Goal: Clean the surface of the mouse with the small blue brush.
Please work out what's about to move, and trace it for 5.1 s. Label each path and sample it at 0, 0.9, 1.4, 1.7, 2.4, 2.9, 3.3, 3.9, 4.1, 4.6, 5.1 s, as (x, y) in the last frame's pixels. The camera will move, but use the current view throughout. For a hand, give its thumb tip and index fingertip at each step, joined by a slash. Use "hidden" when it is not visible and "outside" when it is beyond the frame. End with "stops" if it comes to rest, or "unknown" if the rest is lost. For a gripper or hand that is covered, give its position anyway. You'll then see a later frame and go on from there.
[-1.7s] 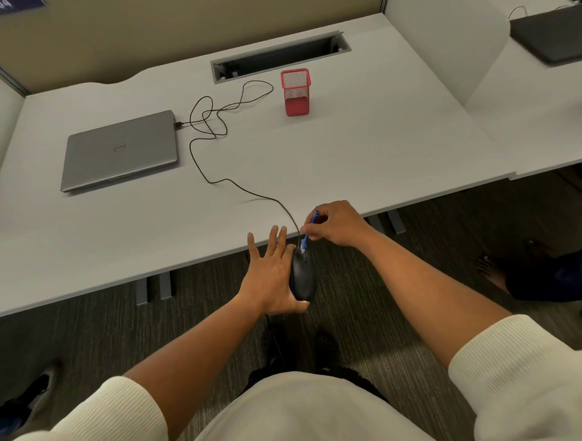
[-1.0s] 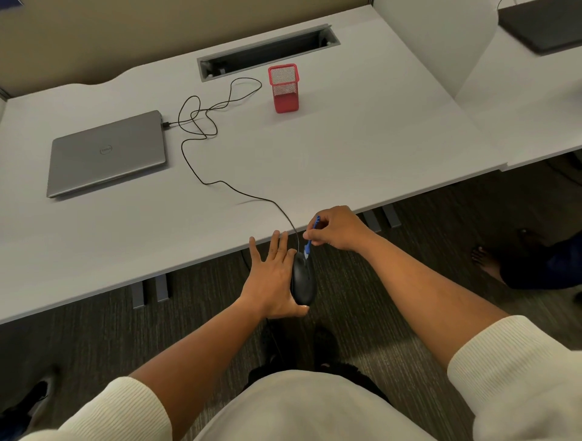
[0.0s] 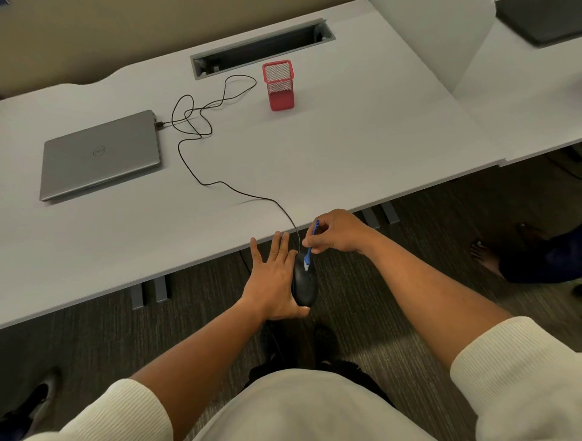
black wired mouse: (306, 280) (302, 280) (298, 280) (297, 280) (296, 280) (294, 283) (293, 284) (289, 285) (290, 284) (293, 287) (296, 286)
small blue brush: (311, 245) (308, 243) (315, 246) (314, 248) (300, 267) (309, 275) (315, 274) (313, 256) (310, 257) (310, 253) (313, 248)
left hand: (312, 308)/(294, 248) (310, 309)/(291, 248) (308, 308)/(285, 250) (307, 308)/(285, 250) (308, 309)/(284, 251) (307, 310)/(281, 253) (307, 312)/(281, 257) (303, 312)/(276, 258) (303, 310)/(277, 257) (306, 316)/(281, 258) (308, 316)/(286, 256)
right hand: (304, 243)/(307, 241) (301, 242)/(304, 240) (311, 245)/(310, 242) (310, 248)/(310, 244) (296, 267)/(296, 263) (305, 274)/(305, 270) (312, 274)/(311, 269) (307, 255)/(308, 253) (304, 257)/(305, 253) (305, 252)/(306, 248) (309, 246)/(310, 242)

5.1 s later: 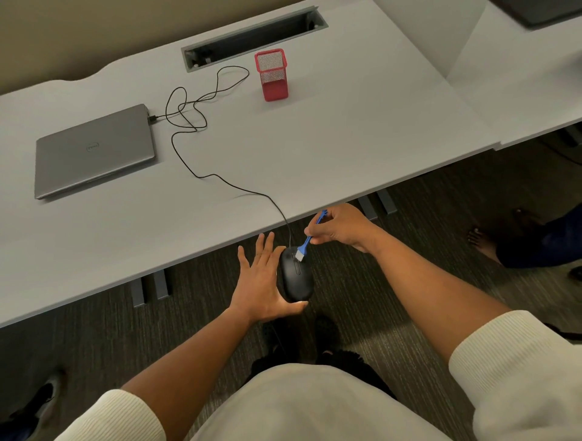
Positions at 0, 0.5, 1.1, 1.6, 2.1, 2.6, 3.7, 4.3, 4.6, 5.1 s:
black wired mouse: (296, 274) (299, 273) (299, 271) (297, 272) (295, 278) (293, 280) (289, 284) (287, 294) (287, 291) (287, 286)
small blue brush: (311, 235) (314, 228) (314, 237) (306, 230) (299, 245) (303, 236) (304, 234) (311, 246) stops
left hand: (308, 302)/(284, 245) (311, 300)/(287, 243) (311, 299)/(287, 242) (310, 299)/(285, 241) (307, 306)/(284, 247) (306, 308)/(283, 249) (301, 314)/(278, 253) (292, 326)/(279, 262) (293, 323)/(278, 260) (298, 315)/(277, 257)
right hand: (307, 234)/(309, 230) (309, 226)/(312, 222) (311, 237)/(311, 232) (301, 230)/(304, 226) (293, 244)/(296, 240) (296, 234)/(299, 231) (300, 233)/(303, 228) (307, 244)/(309, 241) stops

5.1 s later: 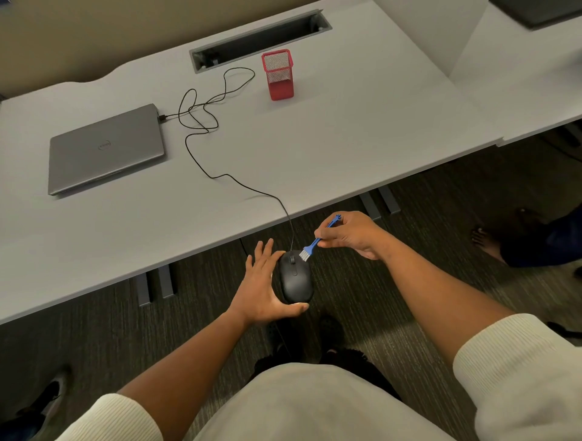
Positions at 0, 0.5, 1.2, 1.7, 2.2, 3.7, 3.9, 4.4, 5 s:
black wired mouse: (295, 276) (296, 278) (297, 273) (301, 269) (305, 268) (310, 268) (308, 268) (306, 267) (310, 264)
small blue brush: (320, 237) (321, 240) (320, 241) (323, 248) (328, 252) (318, 233) (324, 237) (325, 231) (319, 225)
left hand: (306, 304)/(284, 249) (308, 304)/(286, 251) (306, 299)/(285, 248) (311, 293)/(290, 245) (316, 290)/(294, 247) (321, 292)/(297, 241) (319, 292)/(295, 242) (316, 291)/(293, 241) (319, 289)/(298, 236)
right hand: (317, 237)/(318, 231) (317, 240)/(318, 235) (317, 241)/(316, 235) (320, 248)/(319, 242) (324, 251)/(324, 247) (314, 231)/(315, 228) (320, 235)/(322, 231) (320, 229)/(322, 225) (314, 221)/(317, 219)

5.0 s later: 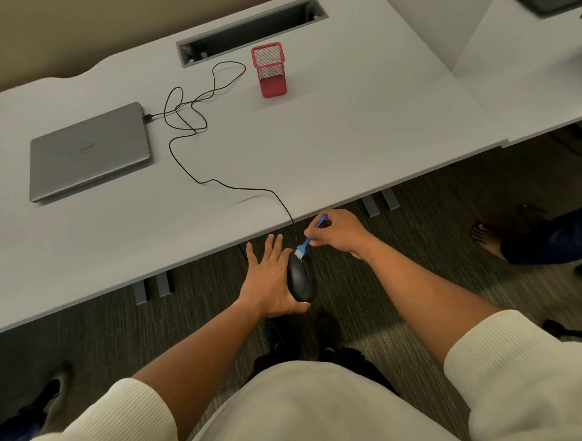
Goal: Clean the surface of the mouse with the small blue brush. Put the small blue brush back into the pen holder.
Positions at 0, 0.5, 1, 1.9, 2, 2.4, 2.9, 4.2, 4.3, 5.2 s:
black wired mouse: (302, 276) (305, 268) (303, 254) (246, 181) (237, 171) (223, 144) (223, 134) (224, 142) stops
small blue brush: (311, 236) (320, 222) (316, 206) (272, 158) (263, 151) (244, 131) (240, 122) (237, 89) (237, 82) (257, 33)
left hand: (311, 304)/(290, 246) (316, 295)/(292, 237) (320, 279)/(289, 223) (264, 204)/(228, 159) (254, 194)/(221, 150) (238, 166)/(213, 129) (234, 152)/(213, 120) (217, 88)/(216, 88) (220, 72)/(220, 72) (253, 20)/(252, 20)
right hand: (306, 232)/(309, 230) (322, 222)/(328, 218) (321, 209)/(314, 200) (272, 160)/(270, 159) (264, 153)/(261, 152) (247, 133)/(244, 132) (242, 124)/(241, 125) (236, 90)/(238, 84) (235, 80)/(236, 75) (257, 18)/(260, 12)

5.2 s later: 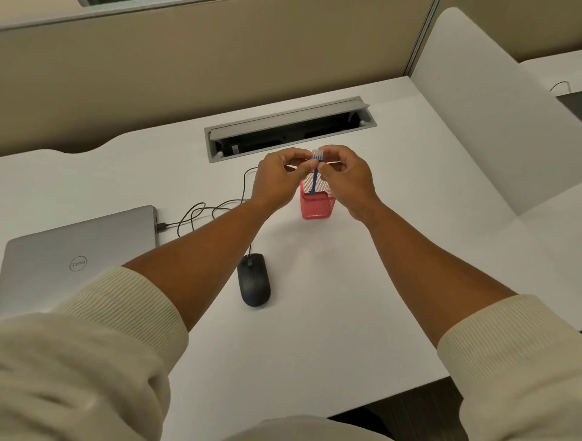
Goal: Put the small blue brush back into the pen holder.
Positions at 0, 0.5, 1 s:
small blue brush: (316, 173) (318, 177) (313, 188)
left hand: (314, 160)/(312, 158) (317, 162)/(314, 163) (317, 172)/(310, 173)
right hand: (319, 161)/(322, 150) (324, 162)/(324, 160) (320, 176)/(320, 177)

